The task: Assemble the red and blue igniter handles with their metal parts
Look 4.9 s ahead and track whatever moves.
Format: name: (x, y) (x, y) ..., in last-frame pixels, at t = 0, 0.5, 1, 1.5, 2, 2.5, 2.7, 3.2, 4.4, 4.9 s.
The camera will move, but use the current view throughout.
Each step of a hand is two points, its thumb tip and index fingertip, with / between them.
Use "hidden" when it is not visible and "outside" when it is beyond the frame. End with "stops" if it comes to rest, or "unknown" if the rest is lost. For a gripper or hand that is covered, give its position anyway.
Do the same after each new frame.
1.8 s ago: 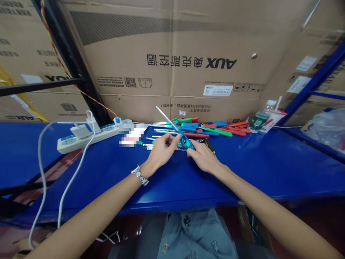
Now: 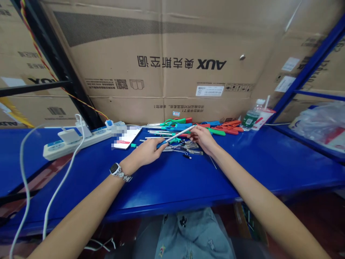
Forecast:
blue igniter with metal tube: (162, 144) (162, 143) (165, 145) (168, 147) (171, 146) (171, 144) (179, 137) (181, 134) (163, 165) (163, 165)
teal nozzle collar: (192, 130) (196, 126) (179, 138) (171, 145) (172, 144) (173, 141) (187, 133) (188, 126) hidden hidden
black and yellow screwdriver: (212, 162) (212, 162) (212, 162) (212, 162) (212, 162) (212, 162) (212, 162) (212, 162) (212, 162) (206, 145)
left hand: (168, 143)/(167, 147) (168, 144)/(164, 151) (171, 146)/(170, 151) (168, 150)/(171, 143) (168, 150)/(172, 139) (175, 150)/(177, 136) (169, 148)/(167, 147) (178, 146)/(175, 154) (174, 147)/(162, 159) (195, 146)/(185, 153)
right hand: (188, 129)/(190, 131) (196, 125)/(197, 126) (177, 139)/(180, 139) (172, 145)/(174, 144) (170, 144)/(177, 145) (174, 138)/(180, 140) (184, 130)/(188, 133) (175, 134)/(176, 141) (172, 160)/(171, 154) (203, 147)/(204, 141)

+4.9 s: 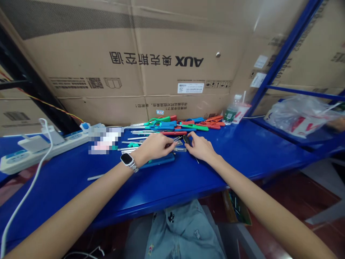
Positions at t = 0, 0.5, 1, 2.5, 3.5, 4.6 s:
black and yellow screwdriver: (188, 142) (173, 131) (145, 124) (160, 124) (162, 129) (162, 128)
left hand: (176, 144)/(167, 152) (161, 135)/(156, 144) (142, 125)/(146, 128) (141, 143)/(144, 143) (149, 147)/(151, 144) (155, 148)/(155, 149)
right hand: (186, 144)/(187, 139) (171, 130)/(174, 125) (144, 126)/(150, 125) (157, 124)/(163, 127) (158, 129)/(164, 131) (158, 127)/(164, 132)

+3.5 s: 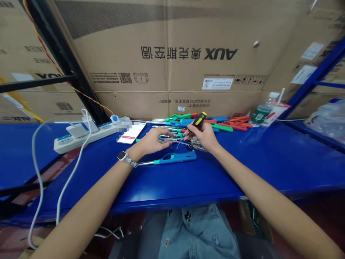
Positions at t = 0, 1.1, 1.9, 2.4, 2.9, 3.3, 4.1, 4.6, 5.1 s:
blue igniter with metal tube: (167, 160) (167, 160) (182, 155) (177, 156) (174, 158) (174, 158) (174, 158) (179, 154) (180, 155)
black and yellow screwdriver: (196, 124) (198, 123) (204, 124) (202, 125) (206, 123) (205, 123) (208, 123) (198, 128) (195, 129)
left hand: (173, 142)/(174, 139) (178, 144)/(177, 145) (192, 159)/(188, 155) (187, 155)/(186, 148) (188, 149)/(187, 150) (188, 146)/(187, 149) (191, 148)/(189, 150) (186, 159)/(181, 155) (186, 159)/(180, 154)
right hand: (186, 124)/(189, 127) (187, 122)/(190, 128) (191, 126)/(196, 128) (190, 127)/(194, 128) (194, 122)/(198, 126) (194, 122)/(197, 126) (195, 122)/(199, 123) (187, 129)/(192, 128) (184, 131)/(187, 129)

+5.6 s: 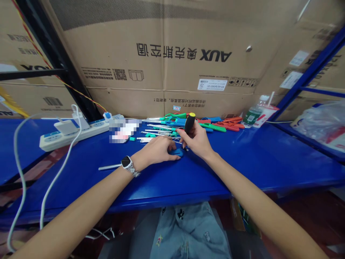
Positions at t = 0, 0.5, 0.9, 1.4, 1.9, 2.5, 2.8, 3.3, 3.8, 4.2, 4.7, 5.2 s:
black and yellow screwdriver: (188, 128) (186, 127) (185, 127) (183, 128) (183, 128) (187, 129) (186, 126) (181, 125) (184, 128) (188, 128) (184, 128) (184, 127)

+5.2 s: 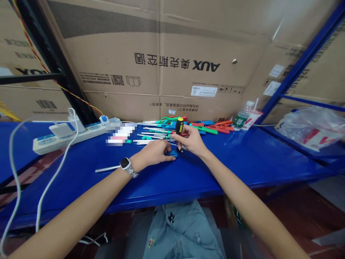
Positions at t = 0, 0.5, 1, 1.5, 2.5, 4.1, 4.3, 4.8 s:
blue igniter with metal tube: (171, 153) (171, 154) (171, 154) (171, 153) (172, 154) (173, 119) stops
black and yellow screwdriver: (179, 130) (178, 130) (181, 131) (177, 131) (201, 144) (202, 153) stops
left hand: (175, 159)/(167, 156) (175, 159)/(167, 156) (174, 159)/(167, 156) (175, 159)/(167, 155) (178, 159)/(172, 154) (164, 120)/(168, 119) (163, 120)/(168, 118) (199, 119)/(199, 120)
right hand: (170, 136)/(178, 136) (173, 137)/(172, 137) (169, 134)/(174, 131) (167, 137)/(179, 135) (195, 137)/(203, 147) (187, 122)/(184, 117) (194, 123)/(189, 117) (218, 127)/(213, 124)

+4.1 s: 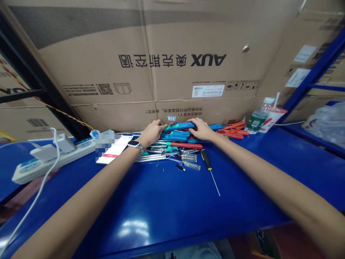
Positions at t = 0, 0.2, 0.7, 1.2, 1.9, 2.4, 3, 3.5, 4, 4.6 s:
blue handle shell half: hidden hidden hidden (220, 125) (188, 158) (172, 179) (169, 182) (168, 192) (168, 192) (168, 180)
blue handle shell half: hidden hidden hidden (220, 123) (188, 154) (172, 173) (169, 177) (166, 178) (165, 174) (157, 155)
left hand: (162, 128)/(168, 127) (162, 129)/(167, 126) (204, 125)/(204, 126) (213, 129)/(214, 125) (185, 160)/(187, 151) (169, 185)/(172, 171) (166, 186)/(170, 172) (164, 183)/(168, 169) (164, 181)/(164, 166) (148, 161)/(149, 152)
right hand: (190, 129)/(186, 123) (198, 130)/(192, 122) (228, 132)/(222, 128) (219, 125)/(217, 122) (188, 157)/(187, 151) (179, 181)/(173, 171) (177, 184)/(174, 175) (177, 178)/(172, 171) (175, 163)/(176, 169) (175, 184)/(177, 174)

